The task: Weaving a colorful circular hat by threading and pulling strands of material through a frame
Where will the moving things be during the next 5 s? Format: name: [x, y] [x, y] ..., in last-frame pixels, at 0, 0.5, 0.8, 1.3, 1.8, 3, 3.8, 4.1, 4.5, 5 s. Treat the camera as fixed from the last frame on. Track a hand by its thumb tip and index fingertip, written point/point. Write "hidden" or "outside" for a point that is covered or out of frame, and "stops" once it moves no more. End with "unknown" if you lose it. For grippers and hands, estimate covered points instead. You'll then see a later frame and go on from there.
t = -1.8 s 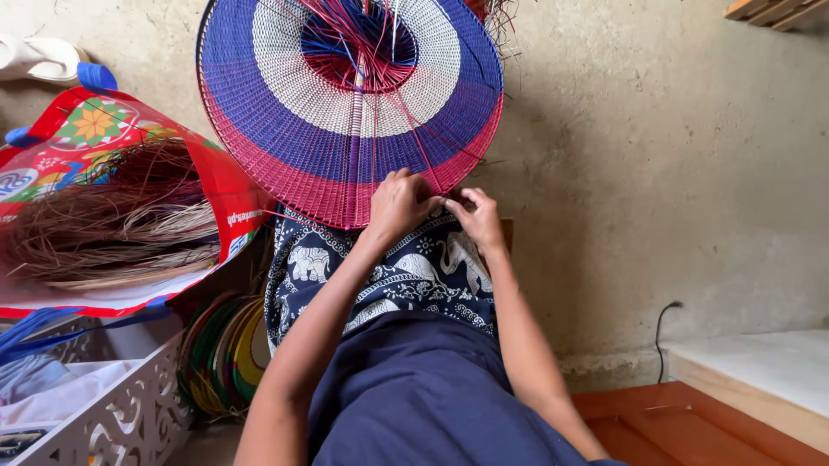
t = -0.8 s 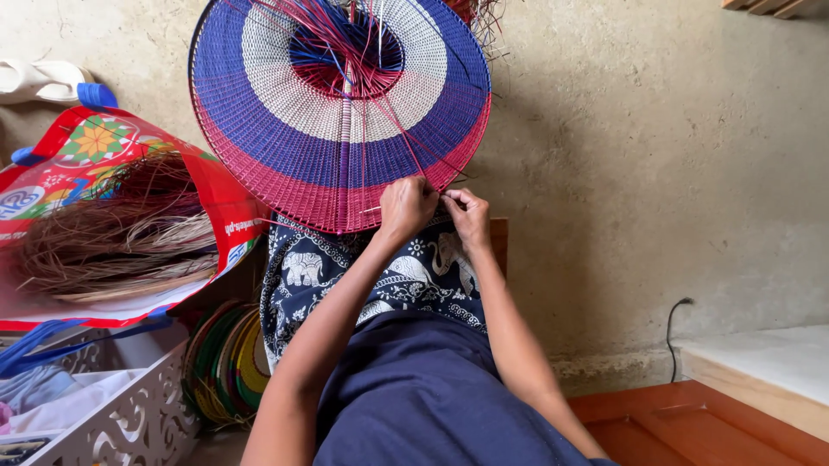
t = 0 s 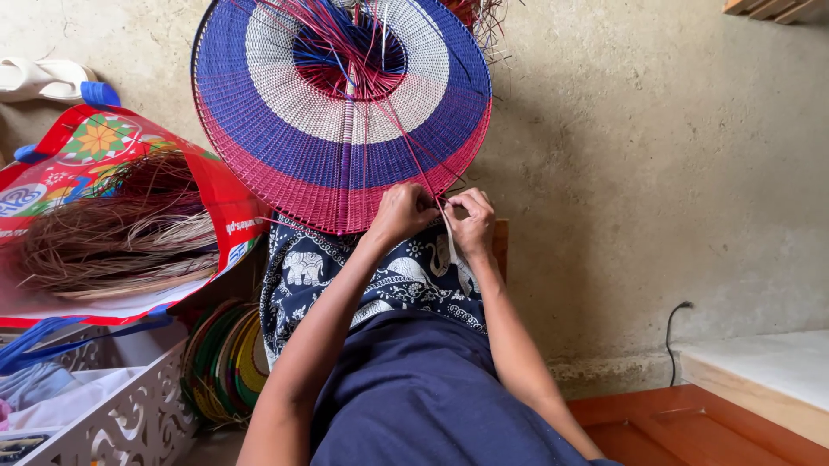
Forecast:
blue, white and red woven hat: [343, 100] [344, 101] [347, 102] [352, 100] [352, 99] [350, 104] [346, 101] [348, 96] [350, 105] [367, 115]
left hand: [435, 215]/[429, 207] [434, 198]/[431, 197] [436, 196]/[433, 195] [436, 198]/[430, 194] [438, 199]/[430, 196] [437, 196]/[433, 195] [432, 175]/[433, 177] [427, 169]/[427, 170] [411, 154]/[412, 158] [412, 160]/[412, 164]
right hand: [446, 202]/[448, 204] [440, 204]/[443, 196] [445, 203]/[445, 201] [449, 200]/[449, 198] [458, 199]/[456, 198] [446, 180]/[448, 162] [444, 200]/[463, 170] [473, 190]/[491, 169] [434, 216]/[437, 223] [475, 210]/[467, 223]

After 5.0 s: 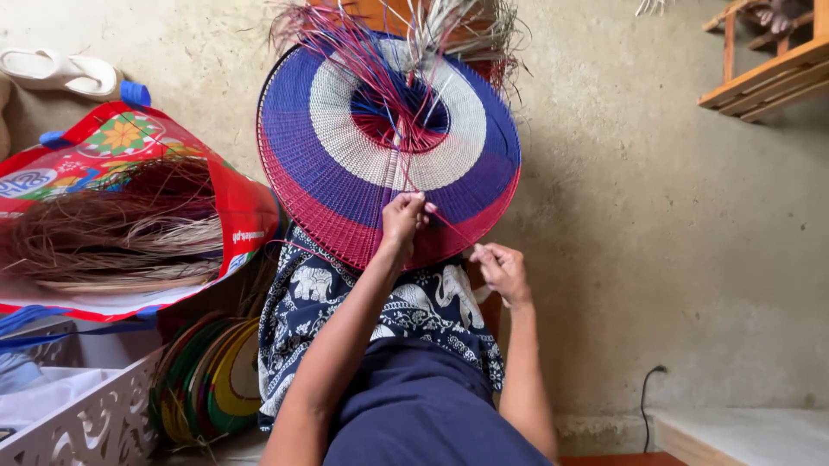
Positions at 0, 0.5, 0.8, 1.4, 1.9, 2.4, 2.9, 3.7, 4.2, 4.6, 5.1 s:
thin red weaving strand: hidden hidden hidden hidden [309, 249] [317, 312] [305, 308] [304, 308] [302, 310] [298, 308] [264, 325]
left hand: [424, 194]/[423, 197] [456, 205]/[454, 208] [449, 204]/[448, 207] [449, 225]/[448, 215] [377, 292]/[370, 290] [393, 310]/[390, 302] [369, 264]/[367, 261] [374, 266]/[369, 264] [377, 266]/[374, 263] [382, 263]/[382, 267] [384, 264]/[376, 266]
right hand: [479, 247]/[470, 257] [455, 217]/[449, 213] [461, 220]/[460, 219] [511, 230]/[527, 219] [407, 262]/[403, 261] [391, 277]/[387, 274] [387, 271]/[383, 273] [387, 275]/[388, 274] [393, 273]/[388, 274] [393, 270]/[389, 270] [396, 262]/[394, 259]

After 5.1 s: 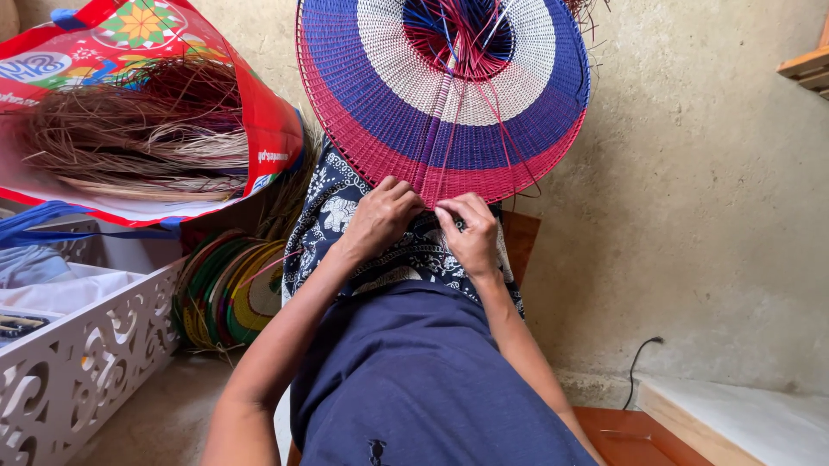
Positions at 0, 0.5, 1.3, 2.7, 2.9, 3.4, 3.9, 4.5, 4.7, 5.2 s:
thin red weaving strand: [295, 255] [293, 255] [295, 261] [439, 208] [447, 220] [444, 207] [453, 201] [436, 184] [447, 188] [439, 158]
left hand: [424, 207]/[415, 208] [420, 209]/[419, 209] [423, 209]/[414, 209] [422, 193]/[414, 193] [426, 197]/[416, 195] [426, 196]/[416, 194] [422, 195]/[413, 194] [421, 197]/[414, 196] [421, 198]/[413, 195] [425, 195]/[422, 190]
right hand: [438, 206]/[437, 203] [426, 211]/[426, 207] [426, 210]/[425, 209] [462, 210]/[437, 200] [482, 215]/[462, 213] [536, 214]/[474, 188] [492, 182]/[480, 189] [460, 186]/[443, 152] [499, 178]/[483, 181] [432, 190]/[420, 181]

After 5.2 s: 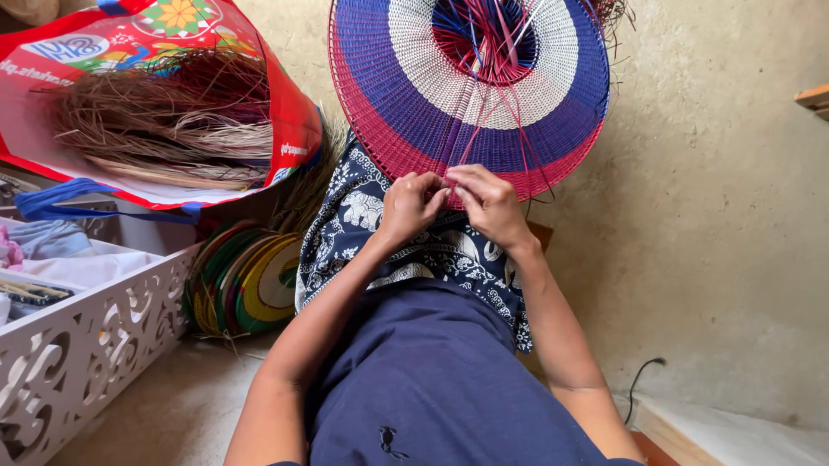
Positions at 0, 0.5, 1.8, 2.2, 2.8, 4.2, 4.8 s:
thin red weaving strand: [464, 158] [500, 137] [475, 152] [467, 155] [450, 145] [453, 152] [477, 249]
left hand: [446, 193]/[443, 188] [445, 196]/[442, 194] [438, 224]/[438, 207] [441, 220]/[444, 220] [439, 210]/[443, 203] [453, 209]/[450, 209] [447, 205]/[443, 208]
right hand: [456, 188]/[445, 178] [505, 141]/[508, 146] [441, 202]/[442, 200] [459, 200]/[459, 201] [445, 225]/[443, 221] [447, 244]/[451, 245] [514, 294]/[491, 293]

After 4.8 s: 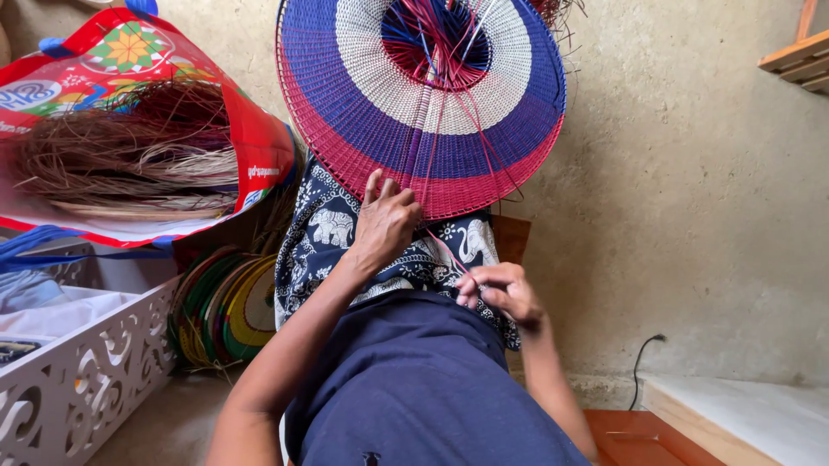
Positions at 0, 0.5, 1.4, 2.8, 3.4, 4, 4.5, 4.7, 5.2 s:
thin red weaving strand: [447, 255] [435, 281] [387, 268] [339, 226] [337, 224] [353, 207] [505, 239] [538, 217] [444, 175]
left hand: [415, 214]/[411, 217] [422, 216]/[418, 210] [410, 206]/[408, 208] [434, 200]/[425, 202] [428, 204]/[418, 208] [448, 168]/[446, 174] [402, 129]/[400, 143] [408, 132]/[410, 145] [446, 171]/[446, 165]
right hand: [483, 297]/[463, 298] [784, 300]/[710, 279] [419, 216]/[419, 212] [441, 214]/[436, 207] [433, 209]/[432, 207] [427, 221]/[427, 218] [547, 267]/[529, 270] [638, 252]/[630, 264] [447, 182]/[445, 169]

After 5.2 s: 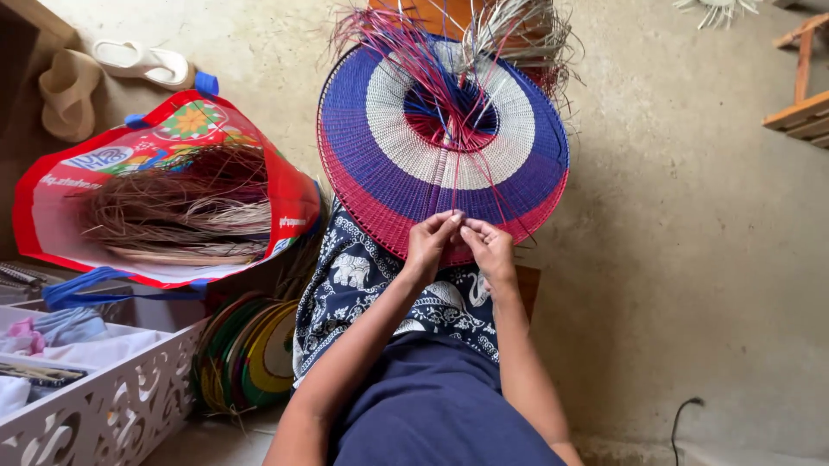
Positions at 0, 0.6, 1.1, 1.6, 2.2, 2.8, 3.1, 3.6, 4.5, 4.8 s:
blue, white and red woven hat: [443, 149] [441, 144] [437, 144] [431, 142] [449, 152] [447, 152] [453, 151] [470, 150] [455, 150] [453, 152]
thin red weaving strand: [459, 223] [465, 230] [498, 255] [545, 295] hidden hidden hidden hidden hidden hidden
left hand: [460, 219]/[460, 213] [463, 216]/[468, 219] [436, 198]/[437, 206] [446, 222]/[438, 218] [544, 422]/[501, 295] [368, 406]/[362, 385] [421, 317]/[420, 294] [399, 238]/[394, 242] [426, 267]/[432, 250] [217, 212]/[204, 208]
right hand: [461, 228]/[459, 218] [463, 235]/[459, 236] [546, 293]/[548, 292] [627, 335]/[634, 335] [529, 247]/[534, 240] [519, 222]/[526, 215] [558, 219]/[567, 212] [533, 241]/[539, 238] [443, 352]/[433, 319] [564, 245]/[557, 237]

